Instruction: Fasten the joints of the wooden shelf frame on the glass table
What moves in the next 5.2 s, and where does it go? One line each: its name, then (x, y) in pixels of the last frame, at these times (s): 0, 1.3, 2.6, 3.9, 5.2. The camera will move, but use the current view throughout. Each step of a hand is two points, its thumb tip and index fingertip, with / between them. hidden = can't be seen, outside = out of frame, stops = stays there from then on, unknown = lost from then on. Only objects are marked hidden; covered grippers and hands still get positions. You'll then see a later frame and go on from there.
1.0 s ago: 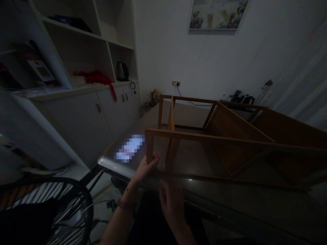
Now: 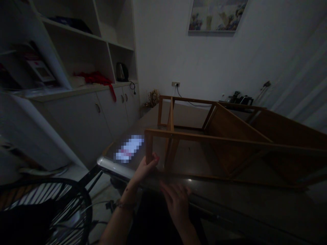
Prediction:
right hand: (165, 188)/(160, 182) (166, 189)/(158, 181) (165, 187)/(167, 193) (162, 189)/(159, 187) (160, 187)/(161, 191)

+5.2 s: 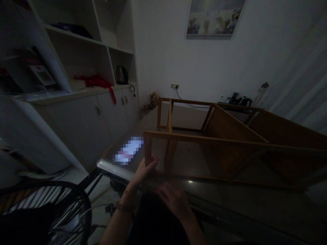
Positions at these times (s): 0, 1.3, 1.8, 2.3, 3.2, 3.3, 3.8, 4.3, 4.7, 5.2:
right hand: (159, 189)/(160, 193) (160, 188)/(158, 184) (160, 193)/(154, 195) (162, 190)/(156, 187) (164, 190)/(160, 184) (164, 190)/(159, 185) (163, 189)/(160, 190) stops

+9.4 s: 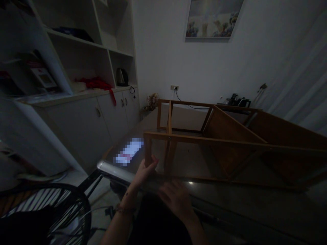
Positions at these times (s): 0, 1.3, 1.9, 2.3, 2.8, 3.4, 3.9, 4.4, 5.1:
right hand: (159, 192)/(160, 192) (163, 192)/(162, 190) (164, 191)/(160, 189) (163, 192)/(158, 188) (166, 192)/(164, 190) (164, 190)/(166, 196) (160, 191)/(164, 192) (159, 193)/(159, 189) (160, 192)/(159, 189)

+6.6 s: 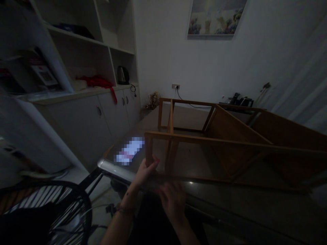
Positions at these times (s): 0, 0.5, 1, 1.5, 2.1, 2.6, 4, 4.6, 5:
right hand: (159, 188)/(160, 190) (159, 189)/(160, 192) (159, 188)/(160, 191) (159, 187)/(164, 191) (160, 187)/(162, 192) (159, 186)/(161, 193) (164, 188)/(165, 187) stops

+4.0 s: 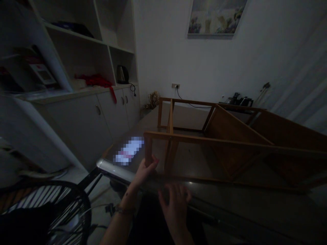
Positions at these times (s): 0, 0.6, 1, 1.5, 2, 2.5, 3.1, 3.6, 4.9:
right hand: (163, 188)/(165, 188) (164, 191)/(165, 189) (164, 192)/(166, 188) (166, 193)/(162, 187) (166, 194)/(160, 184) (166, 191)/(166, 188) (165, 192)/(163, 194) (165, 190)/(165, 194) (164, 188)/(160, 195)

